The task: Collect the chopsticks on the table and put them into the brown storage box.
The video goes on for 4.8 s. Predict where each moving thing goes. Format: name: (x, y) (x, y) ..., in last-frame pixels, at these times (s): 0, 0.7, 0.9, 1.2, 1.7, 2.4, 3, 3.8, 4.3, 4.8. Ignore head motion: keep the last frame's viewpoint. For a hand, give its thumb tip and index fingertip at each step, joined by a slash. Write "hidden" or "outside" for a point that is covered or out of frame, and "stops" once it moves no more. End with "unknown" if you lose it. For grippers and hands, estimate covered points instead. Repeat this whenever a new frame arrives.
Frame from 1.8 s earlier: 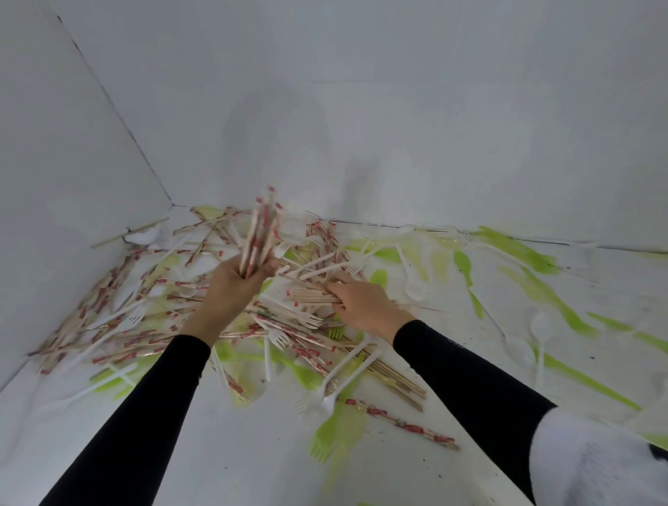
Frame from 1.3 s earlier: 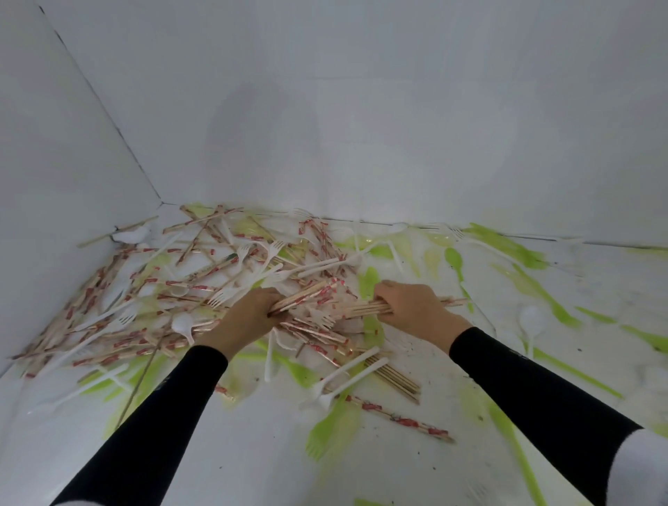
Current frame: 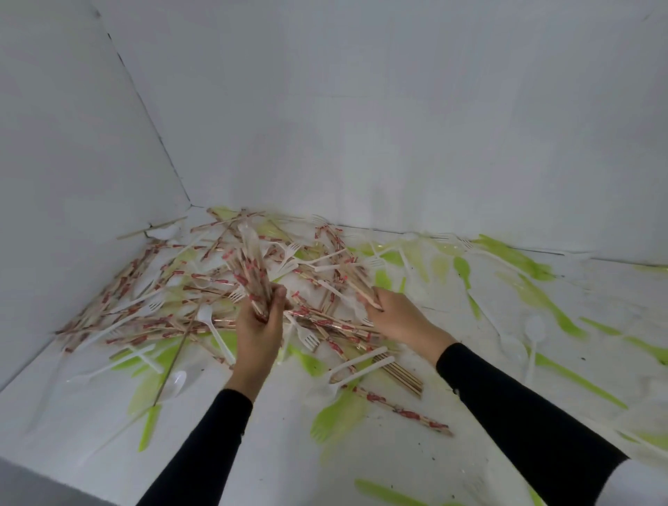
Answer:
bundle of red-printed wrapped chopsticks: (256, 284) (255, 272) (319, 288) (331, 319) (283, 255) (424, 277) outside outside hidden outside
bundle of wooden chopsticks: (367, 294) (374, 290) (418, 288) (390, 289) (368, 276) (489, 308) outside hidden hidden outside
left hand: (283, 290)/(287, 297) (282, 282)/(277, 283) (319, 302)/(322, 299) (312, 329)/(328, 321) (292, 265)/(293, 265) (448, 277)/(456, 292) outside outside unknown
right hand: (360, 299)/(359, 304) (361, 299)/(375, 306) (401, 274)/(394, 276) (377, 299)/(385, 306) (363, 288)/(366, 294) (471, 301)/(469, 324) outside unknown

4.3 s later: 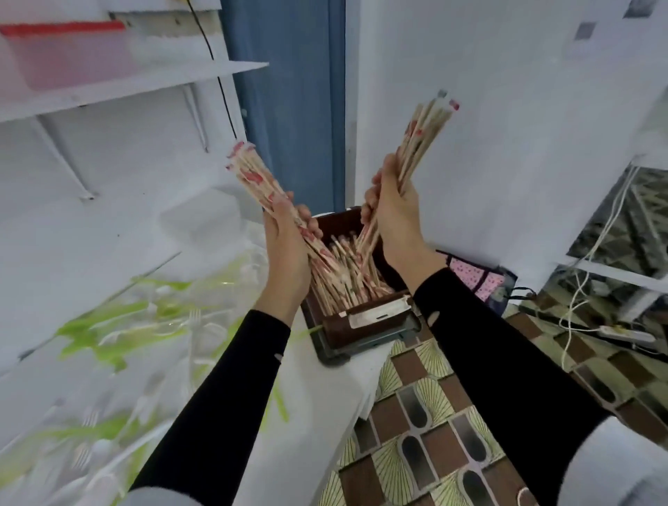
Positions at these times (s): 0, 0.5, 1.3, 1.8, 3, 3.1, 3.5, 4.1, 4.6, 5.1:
bundle of red-printed wrapped chopsticks: (284, 212) (325, 259) hidden hidden hidden hidden hidden hidden hidden hidden
bundle of wooden chopsticks: (403, 172) (356, 253) hidden hidden hidden hidden hidden hidden hidden hidden
left hand: (279, 198)/(295, 201) (332, 244)/(324, 243) (196, 369)/(204, 351) outside unknown
right hand: (388, 154)/(373, 182) (343, 256)/(359, 254) (228, 345)/(214, 347) outside unknown

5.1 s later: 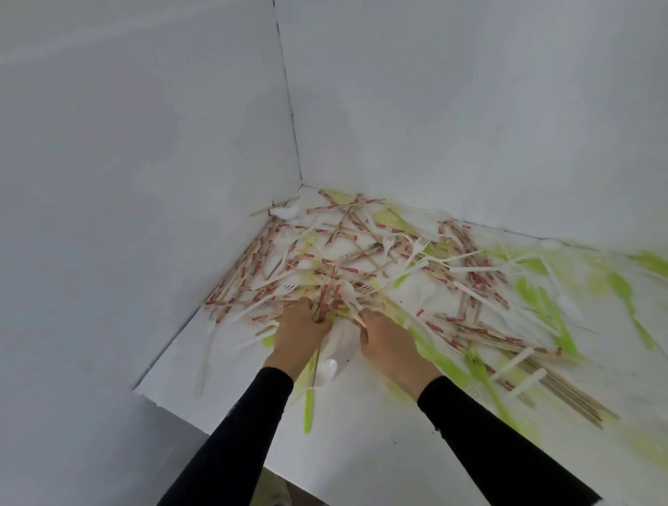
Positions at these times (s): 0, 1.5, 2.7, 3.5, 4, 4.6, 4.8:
bundle of red-printed wrapped chopsticks: (322, 303) (522, 341) (461, 300) (513, 324) (511, 343) (465, 273) (446, 286)
bundle of wooden chopsticks: (359, 318) (634, 392) (553, 369) (586, 380) outside (595, 305) (529, 249)
left hand: (329, 320)/(316, 320) (518, 348)/(515, 331) (445, 302)/(451, 313) (528, 352)/(513, 347) (522, 346)/(497, 345) (488, 275)/(484, 279) (469, 293)/(464, 292)
right hand: (361, 322)/(362, 323) (617, 365)/(602, 355) (555, 372)/(564, 373) (572, 387)/(588, 384) (652, 303)/(632, 312) (577, 290)/(565, 294) (523, 252)/(512, 255)

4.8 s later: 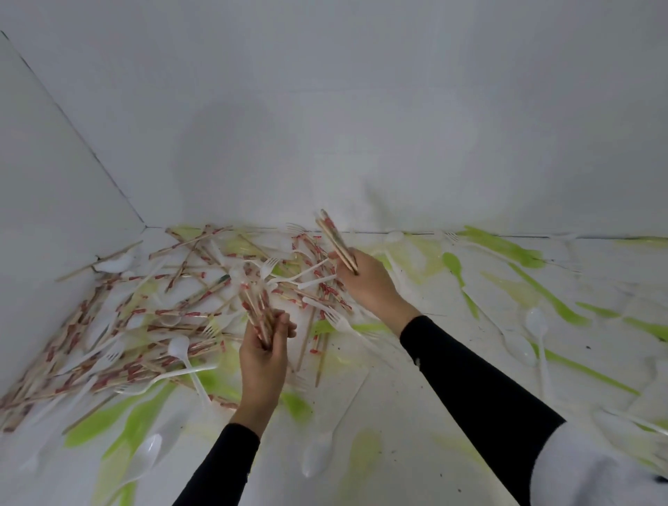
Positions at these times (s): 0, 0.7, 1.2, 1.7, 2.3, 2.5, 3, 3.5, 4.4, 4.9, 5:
bundle of red-printed wrapped chopsticks: (261, 316) (303, 267) (273, 321) (298, 262) (306, 268) (278, 260) (306, 277) (318, 289) (244, 281) (312, 292) (308, 292)
bundle of wooden chopsticks: (344, 254) (395, 313) (320, 260) (383, 283) (357, 265) (332, 255) (350, 240) (330, 258) (325, 287) (395, 241) (406, 237)
left hand: (283, 318)/(285, 316) (299, 280)/(296, 280) (271, 334)/(264, 332) (307, 271)/(303, 283) (314, 280)/(309, 288) (288, 257)/(289, 254) (310, 288)/(313, 282) (324, 309)/(310, 308) (258, 259)/(264, 275) (313, 312)/(306, 311) (317, 306)/(306, 309)
right hand: (338, 258)/(333, 262) (389, 320)/(399, 326) (317, 271)/(327, 278) (371, 283)/(373, 285) (350, 270)/(354, 281) (336, 264)/(341, 270) (346, 246)/(353, 258) (339, 276)/(341, 280) (326, 306)/(334, 306) (385, 234)/(387, 237) (393, 224)/(390, 228)

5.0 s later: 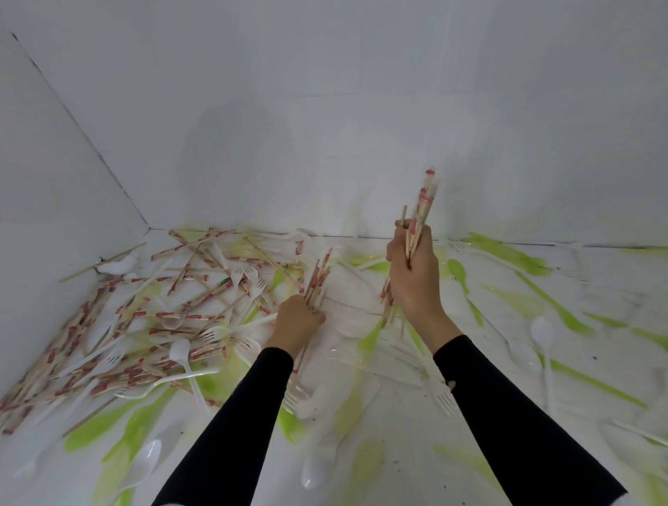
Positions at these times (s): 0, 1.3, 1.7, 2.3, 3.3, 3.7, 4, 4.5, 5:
bundle of red-printed wrapped chopsticks: (311, 296) (253, 278) (273, 281) (239, 330) (346, 277) (500, 330) outside outside outside
bundle of wooden chopsticks: (411, 242) (320, 268) (374, 292) (283, 263) (454, 345) (592, 406) outside outside hidden
left hand: (320, 311)/(309, 313) (270, 292)/(260, 299) (290, 303)/(270, 303) (253, 321)/(266, 330) (369, 262)/(375, 269) (548, 335)/(540, 333) outside outside outside
right hand: (399, 230)/(396, 233) (322, 286)/(331, 288) (360, 294)/(362, 302) (283, 279)/(289, 285) (433, 309)/(412, 315) (573, 350)/(544, 363) outside outside outside

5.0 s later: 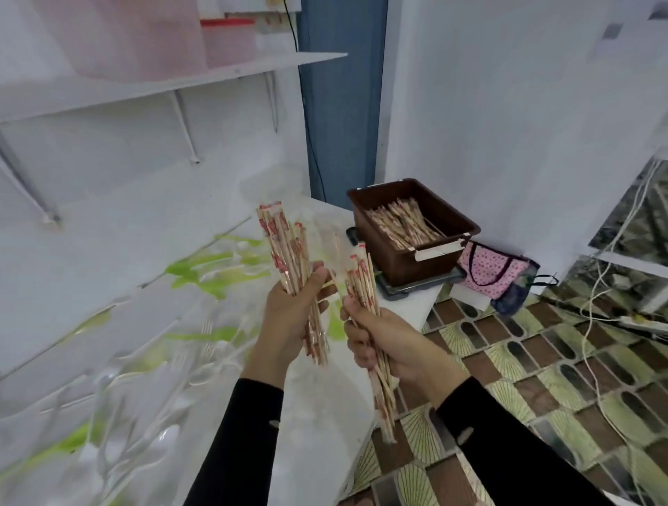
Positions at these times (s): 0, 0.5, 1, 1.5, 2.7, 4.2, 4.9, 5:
bundle of red-printed wrapped chopsticks: (296, 282) (357, 179) (381, 168) (393, 221) hidden hidden hidden hidden
bundle of wooden chopsticks: (371, 334) (438, 178) (434, 163) (414, 214) hidden hidden hidden hidden
left hand: (324, 267)/(323, 265) (375, 167)/(376, 187) (393, 164)/(395, 175) (397, 217)/(381, 201) (325, 261)/(325, 254) unknown
right hand: (343, 298)/(344, 317) (431, 148)/(432, 177) (423, 151)/(416, 152) (396, 207)/(397, 207) (356, 237)/(345, 237) unknown

